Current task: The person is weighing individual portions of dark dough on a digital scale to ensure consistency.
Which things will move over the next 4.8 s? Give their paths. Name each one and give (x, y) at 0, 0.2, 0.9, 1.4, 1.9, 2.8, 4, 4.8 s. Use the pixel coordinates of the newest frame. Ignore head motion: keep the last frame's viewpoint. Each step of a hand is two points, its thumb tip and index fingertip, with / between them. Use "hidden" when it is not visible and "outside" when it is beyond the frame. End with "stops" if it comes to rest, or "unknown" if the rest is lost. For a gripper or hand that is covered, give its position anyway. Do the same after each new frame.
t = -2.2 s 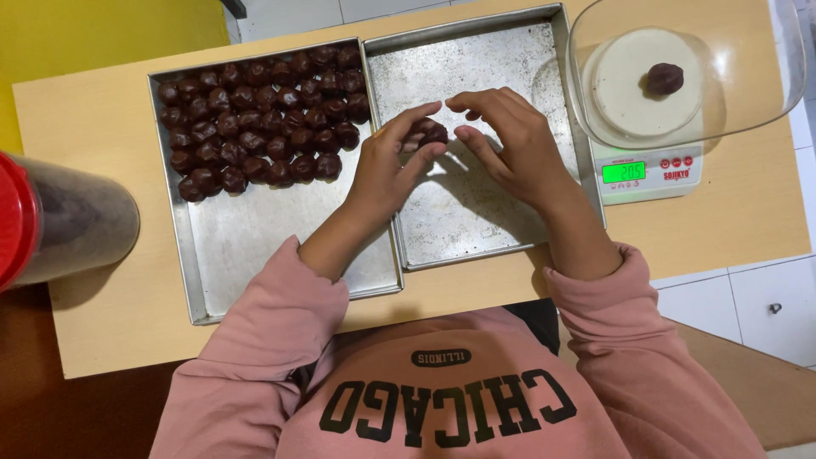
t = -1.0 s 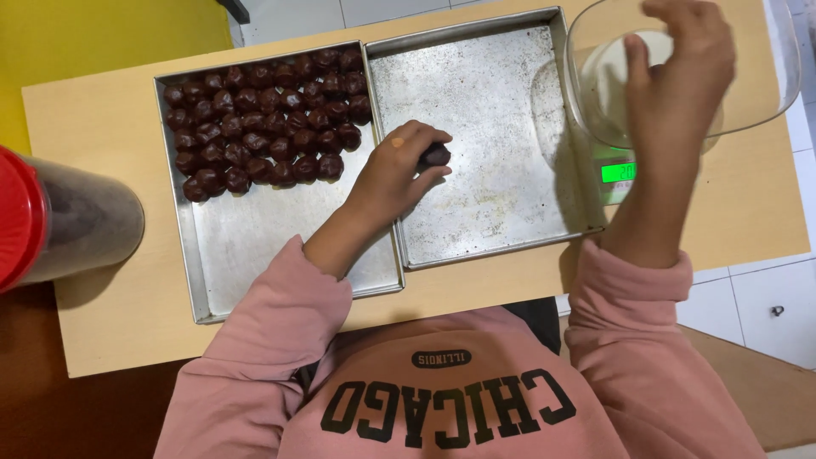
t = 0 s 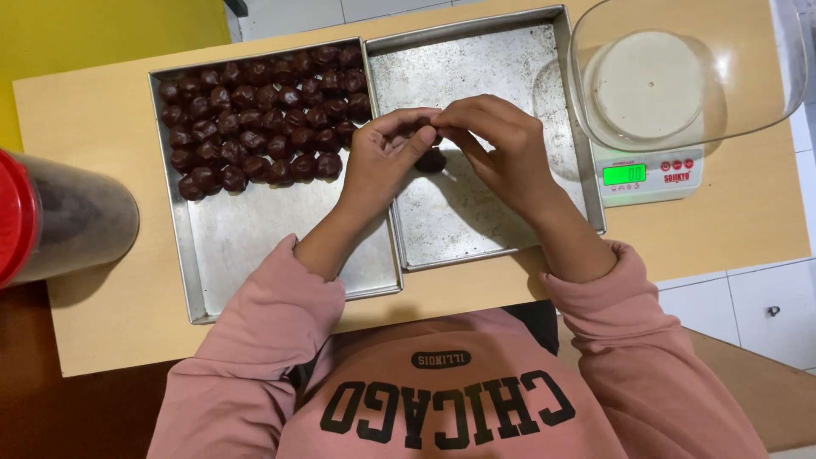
dark dough ball: (433, 133) (433, 129) (432, 138) (428, 135) (670, 68) (659, 76) (659, 76) (471, 107)
dark dough lump: (431, 161) (431, 161) (431, 161) (431, 161) (434, 162) (428, 139) (432, 134) (434, 135)
left hand: (436, 127)/(438, 108) (434, 124)/(438, 108) (430, 124)/(437, 113) (425, 127)/(420, 118) (446, 186)/(447, 155) (426, 126)/(437, 104) (442, 137)/(445, 110) (443, 137)/(438, 122)
right hand: (443, 122)/(432, 121) (452, 114)/(448, 110) (439, 129)/(434, 126) (420, 148)/(413, 104) (660, 71)/(678, 52) (444, 127)/(439, 106) (701, 43)/(708, 11) (463, 123)/(461, 97)

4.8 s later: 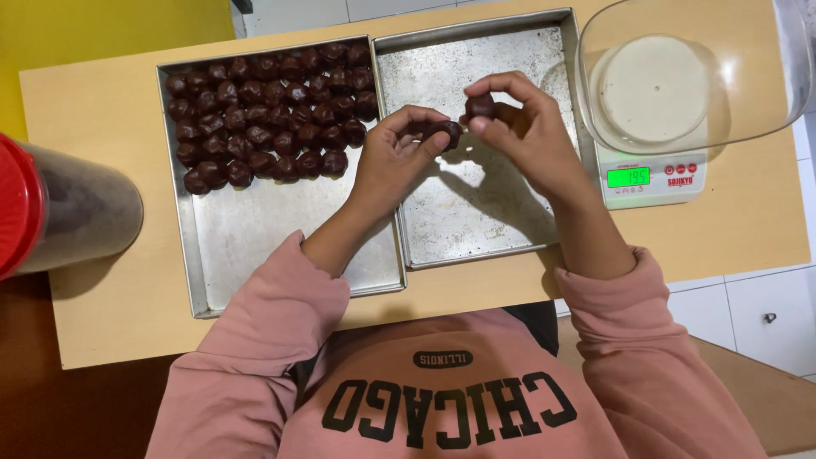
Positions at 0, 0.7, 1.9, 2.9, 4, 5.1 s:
dark dough ball: (481, 107) (502, 117) (522, 100) hidden (680, 78) (691, 57)
dark dough lump: (442, 134) (446, 137) (449, 146) (453, 148) (442, 128) (451, 130)
left hand: (452, 136)/(446, 121) (451, 136)/(444, 128) (462, 152)/(460, 140) (464, 156)/(463, 140) (445, 142)/(440, 111) (451, 144)/(448, 120)
right hand: (472, 123)/(470, 97) (472, 114)/(475, 105) (530, 86)/(516, 66) (697, 14)/(722, 9) (454, 129)/(440, 118) (663, 62)/(674, 42)

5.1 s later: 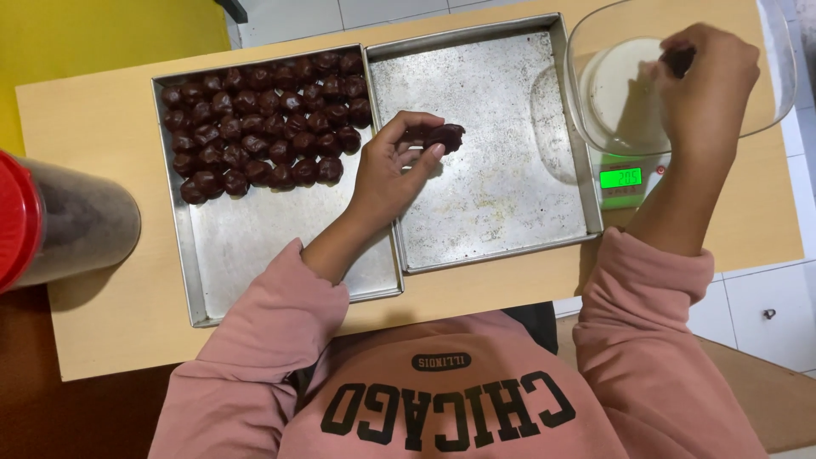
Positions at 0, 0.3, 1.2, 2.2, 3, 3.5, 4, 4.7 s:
dark dough ball: (677, 60) (485, 113) (487, 114) (394, 138) (365, 161) (351, 171) stops
dark dough lump: (442, 136) (438, 138) (435, 141) (447, 159) (498, 127) (493, 106) (712, 65) (649, 88)
left hand: (444, 151)/(440, 127) (439, 142)/(431, 131) (440, 139)/(434, 122) (402, 151)/(400, 114) (436, 139)/(442, 128) (437, 154)/(452, 143) (439, 160)/(453, 151) (440, 164)/(450, 164)
right hand: (651, 65)/(660, 46) (491, 94)/(472, 96) (458, 119)/(455, 108) (431, 167)/(451, 83) (480, 111)/(479, 92) (505, 83)/(486, 78) (710, 28)/(685, 49) (452, 133)/(448, 132)

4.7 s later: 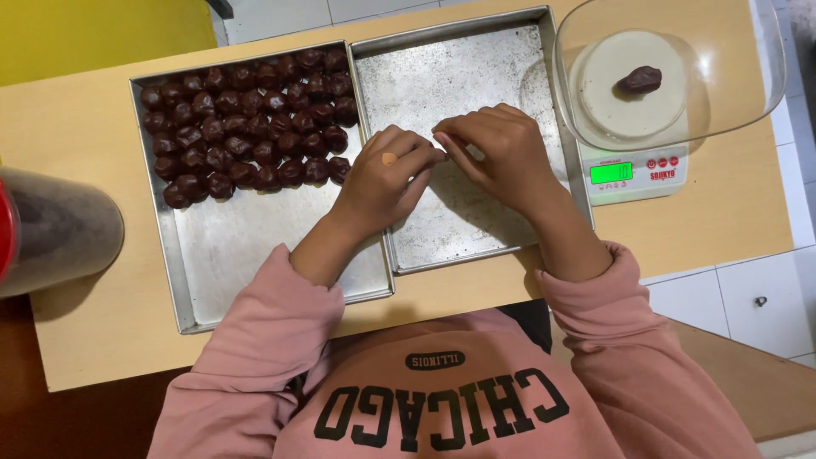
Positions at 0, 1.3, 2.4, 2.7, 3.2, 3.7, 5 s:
dark dough lump: (640, 80) (421, 133) (473, 106) (654, 68) (618, 89) (618, 89) hidden
left hand: (430, 161)/(440, 161) (428, 146)/(424, 102) (426, 148)/(409, 92) (437, 174)/(451, 152) (422, 166)/(428, 165) (442, 172)/(440, 166) (426, 156)/(443, 147)
right hand: (441, 130)/(437, 129) (421, 149)/(422, 110) (471, 119)/(471, 90) (631, 71)/(654, 46) (437, 124)/(429, 107) (435, 126)/(424, 109) (474, 77)/(479, 132)

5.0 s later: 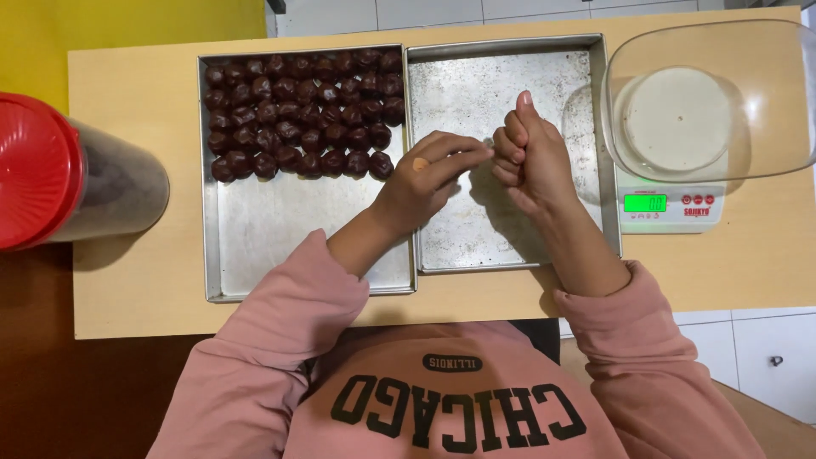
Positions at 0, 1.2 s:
left hand: (470, 162)/(488, 155) (388, 275)/(387, 276)
right hand: (527, 93)/(523, 146) (501, 108)/(496, 158)

